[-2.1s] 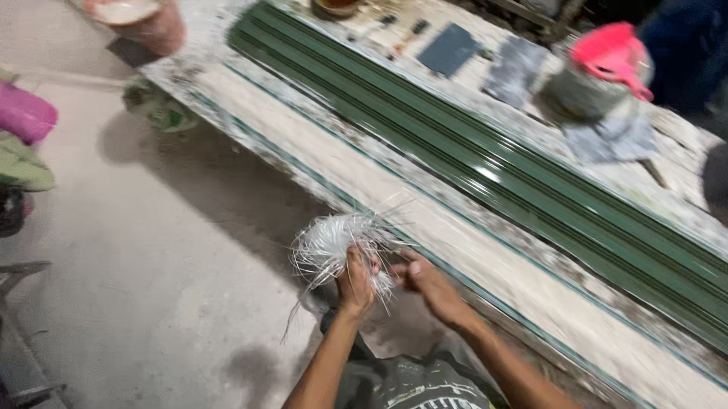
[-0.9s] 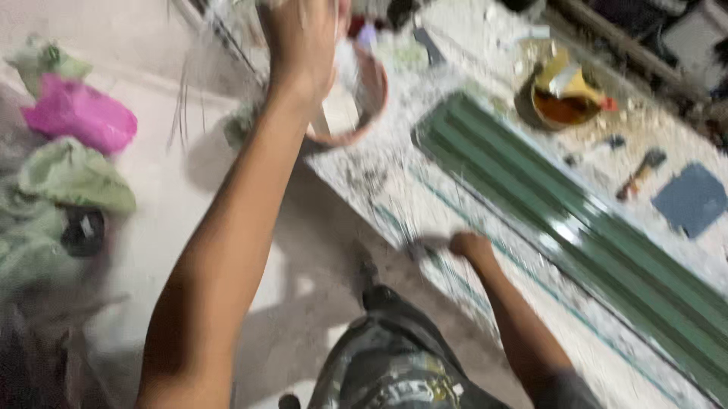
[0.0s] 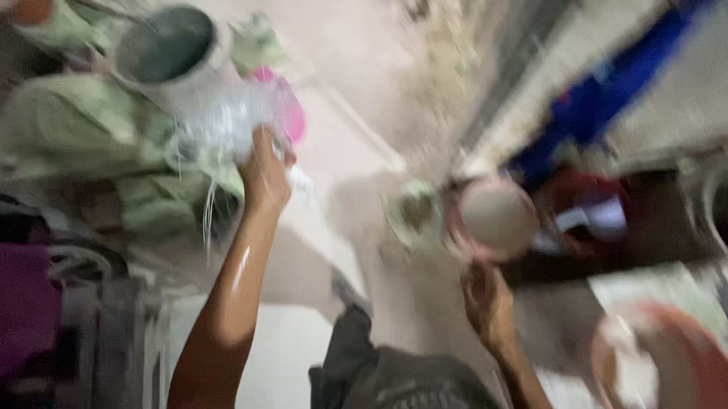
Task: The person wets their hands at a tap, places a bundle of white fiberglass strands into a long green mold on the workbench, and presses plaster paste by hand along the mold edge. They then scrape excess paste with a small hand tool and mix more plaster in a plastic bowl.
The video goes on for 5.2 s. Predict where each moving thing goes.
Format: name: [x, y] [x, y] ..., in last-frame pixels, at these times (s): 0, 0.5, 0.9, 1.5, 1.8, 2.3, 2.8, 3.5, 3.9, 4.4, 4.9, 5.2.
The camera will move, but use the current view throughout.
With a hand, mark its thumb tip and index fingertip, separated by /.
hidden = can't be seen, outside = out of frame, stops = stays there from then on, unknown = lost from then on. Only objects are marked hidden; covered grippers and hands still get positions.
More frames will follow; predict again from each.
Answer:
bundle of white fiberglass strands: [227, 123] [112, 51] [144, 46] hidden hidden hidden hidden hidden hidden hidden hidden hidden
small beige plastic scoop cup: [635, 378] [635, 378] [635, 378] [635, 378] [635, 378] [635, 378] [635, 378] [635, 378] outside [573, 366] outside outside
left hand: [264, 128]/[271, 135] [121, 48]/[127, 53] [156, 41]/[134, 64] [149, 47]/[148, 46] [127, 52]/[130, 55] [145, 77]/[139, 57] [248, 118]/[245, 102] [426, 255]/[434, 240] [506, 334]/[505, 314] [511, 371]/[502, 344] outside outside
right hand: [465, 280]/[474, 265] [335, 150]/[347, 143] [274, 68]/[285, 65] [141, 15]/outside [157, 35]/[153, 33] [253, 77]/[261, 79] [353, 132]/[375, 132] outside outside/[636, 408] [581, 356]/[566, 359] outside outside

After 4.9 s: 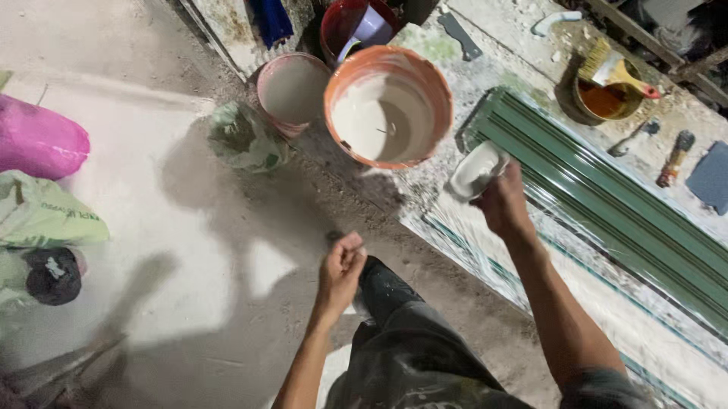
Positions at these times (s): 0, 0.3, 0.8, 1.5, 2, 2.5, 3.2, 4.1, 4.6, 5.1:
small beige plastic scoop cup: [478, 170] [470, 194] [496, 204] [672, 325] outside outside outside outside [546, 203] [475, 184]
left hand: [361, 249]/[357, 235] [395, 278]/[387, 262] [428, 323]/[413, 305] outside/[586, 406] outside outside outside outside [506, 356]/[487, 343] [450, 296]/[434, 284]
right hand: [491, 173]/[490, 152] [476, 191]/[488, 181] [497, 203]/[510, 198] [669, 334]/[683, 313] outside outside outside [724, 355]/outside [518, 218]/[531, 193] [470, 201]/[490, 163]

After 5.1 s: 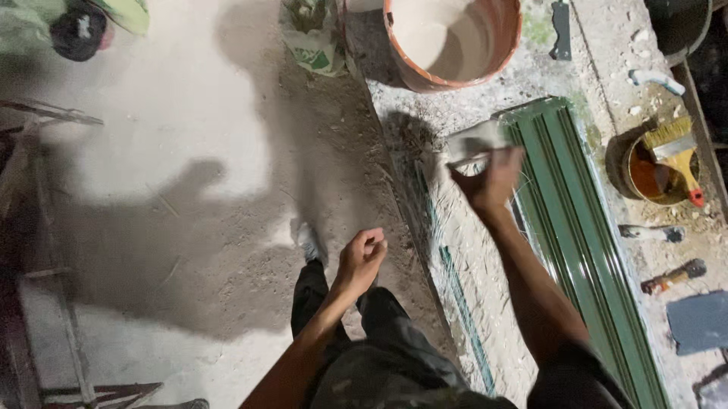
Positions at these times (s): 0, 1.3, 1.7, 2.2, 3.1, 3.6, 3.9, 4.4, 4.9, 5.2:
small beige plastic scoop cup: [478, 148] outside outside outside [544, 12] hidden hidden hidden hidden hidden
left hand: [385, 245]/[379, 230] [352, 112]/[355, 112] [392, 40]/[391, 30] [436, 40]/[415, 4] [389, 102]/[364, 64] [350, 227]/[331, 200] [343, 301]/[327, 279] outside/[425, 393] outside outside
right hand: [462, 169]/[505, 138] outside outside outside [400, 229]/[406, 199] [403, 189]/[413, 161] [423, 213]/[426, 181] [463, 354]/[465, 323] outside outside

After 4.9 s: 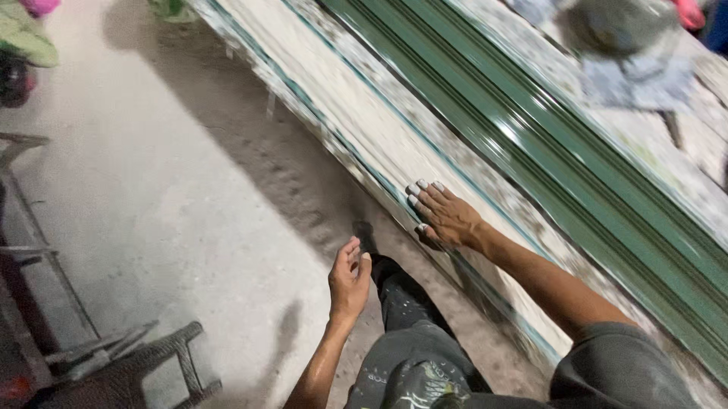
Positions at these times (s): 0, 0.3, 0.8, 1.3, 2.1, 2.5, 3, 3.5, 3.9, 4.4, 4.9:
left hand: [366, 256]/[357, 240] [438, 355]/[427, 336] outside outside outside [616, 405]/[605, 382] [501, 300]/[499, 283] [347, 160]/[351, 149] [261, 62]/[272, 58] [189, 1]/[210, 2] outside
right hand: [424, 229]/[412, 198] [510, 314]/[497, 278] outside outside outside outside outside [552, 303]/[564, 340] [456, 205]/[466, 243] [328, 78]/[341, 112] outside/[249, 23]

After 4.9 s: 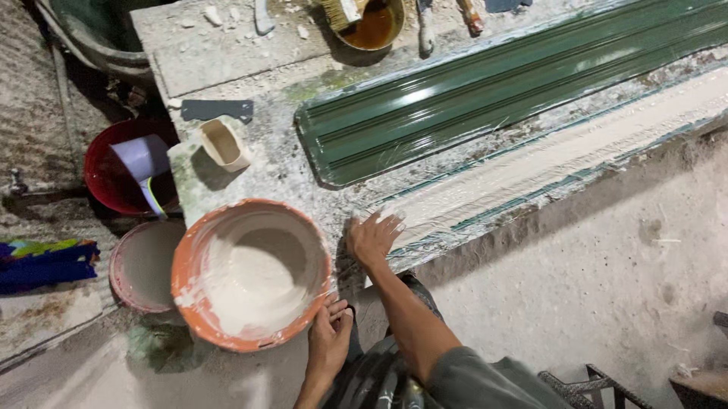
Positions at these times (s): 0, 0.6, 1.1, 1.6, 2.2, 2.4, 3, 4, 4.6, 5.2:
white-handled putty knife: [425, 25] [425, 25] [425, 25] [425, 25] [425, 25] [425, 25] [425, 25] [425, 25] [422, 20] [516, 205]
left hand: [348, 311]/[334, 295] [357, 289]/[341, 279] [401, 289]/[383, 287] [410, 297]/[392, 297] [405, 286]/[388, 284] [401, 289]/[385, 288] [379, 264]/[365, 259] [409, 166]/[403, 159] [413, 50]/[398, 38] [486, 196]/[476, 198]
right hand: [356, 216]/[384, 208] [368, 196]/[373, 200] [378, 242]/[349, 225] [376, 249]/[344, 237] [372, 238]/[336, 223] [399, 231]/[361, 215] [433, 160]/[438, 168] [425, 203]/[428, 200] [470, 217]/[471, 217] [490, 214]/[506, 200]

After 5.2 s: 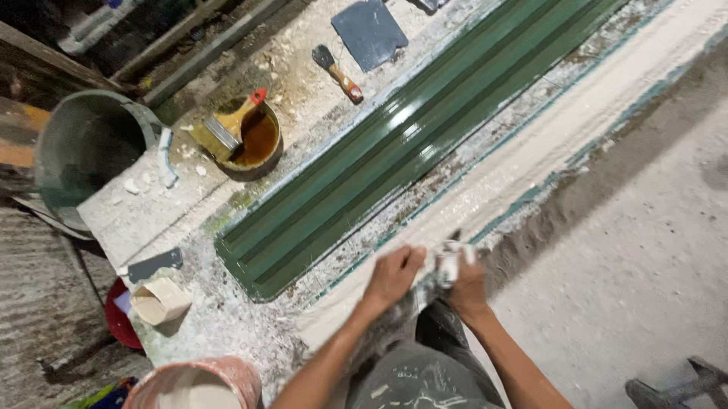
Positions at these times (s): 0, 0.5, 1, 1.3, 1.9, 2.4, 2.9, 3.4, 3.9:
white-handled putty knife: [448, 259] [474, 300] [436, 301] [417, 304] [398, 333] [397, 341] [368, 332] [363, 331] [410, 327]
left hand: [420, 253]/[415, 254] [371, 227]/[370, 220] [304, 310]/[295, 307] [313, 345]/[303, 335] [344, 354]/[330, 341] [341, 346]/[337, 346] [330, 347]/[324, 346] [326, 345]/[323, 340] [337, 358]/[341, 345]
right hand: [437, 267]/[448, 247] [460, 297]/[463, 288] [425, 298]/[426, 286] [410, 299]/[404, 297] [388, 326]/[385, 324] [384, 334]/[381, 331] [353, 330]/[353, 337] [352, 332]/[357, 337] [393, 319]/[392, 317]

